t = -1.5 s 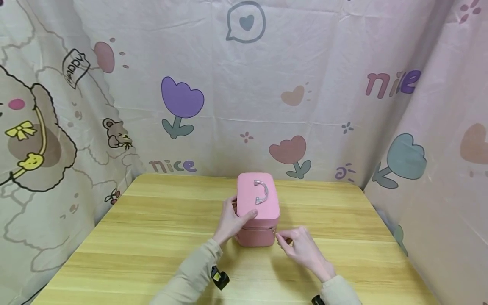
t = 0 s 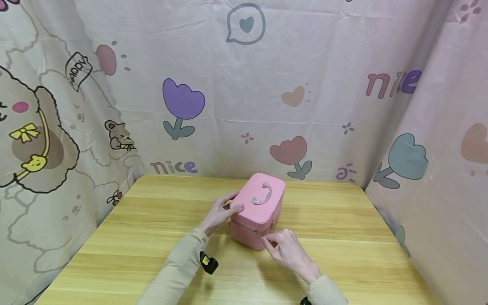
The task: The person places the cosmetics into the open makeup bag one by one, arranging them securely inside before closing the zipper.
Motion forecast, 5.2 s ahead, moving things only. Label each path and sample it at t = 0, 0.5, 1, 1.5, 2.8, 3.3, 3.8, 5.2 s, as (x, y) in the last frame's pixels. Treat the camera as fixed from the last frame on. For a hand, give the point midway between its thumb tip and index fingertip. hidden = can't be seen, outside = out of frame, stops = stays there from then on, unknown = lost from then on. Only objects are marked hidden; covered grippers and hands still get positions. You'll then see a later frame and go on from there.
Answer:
right hand: (258, 246) (265, 247) (272, 240) (275, 234) (276, 217) (269, 216) (267, 217) (275, 211)

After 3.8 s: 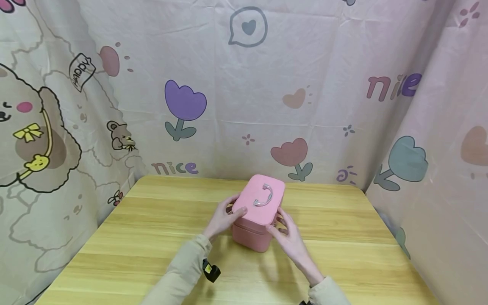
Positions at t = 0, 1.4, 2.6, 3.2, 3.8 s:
left hand: (238, 203) (233, 194) (233, 191) (229, 196) unknown
right hand: (268, 218) (276, 212) (287, 212) (288, 211) unknown

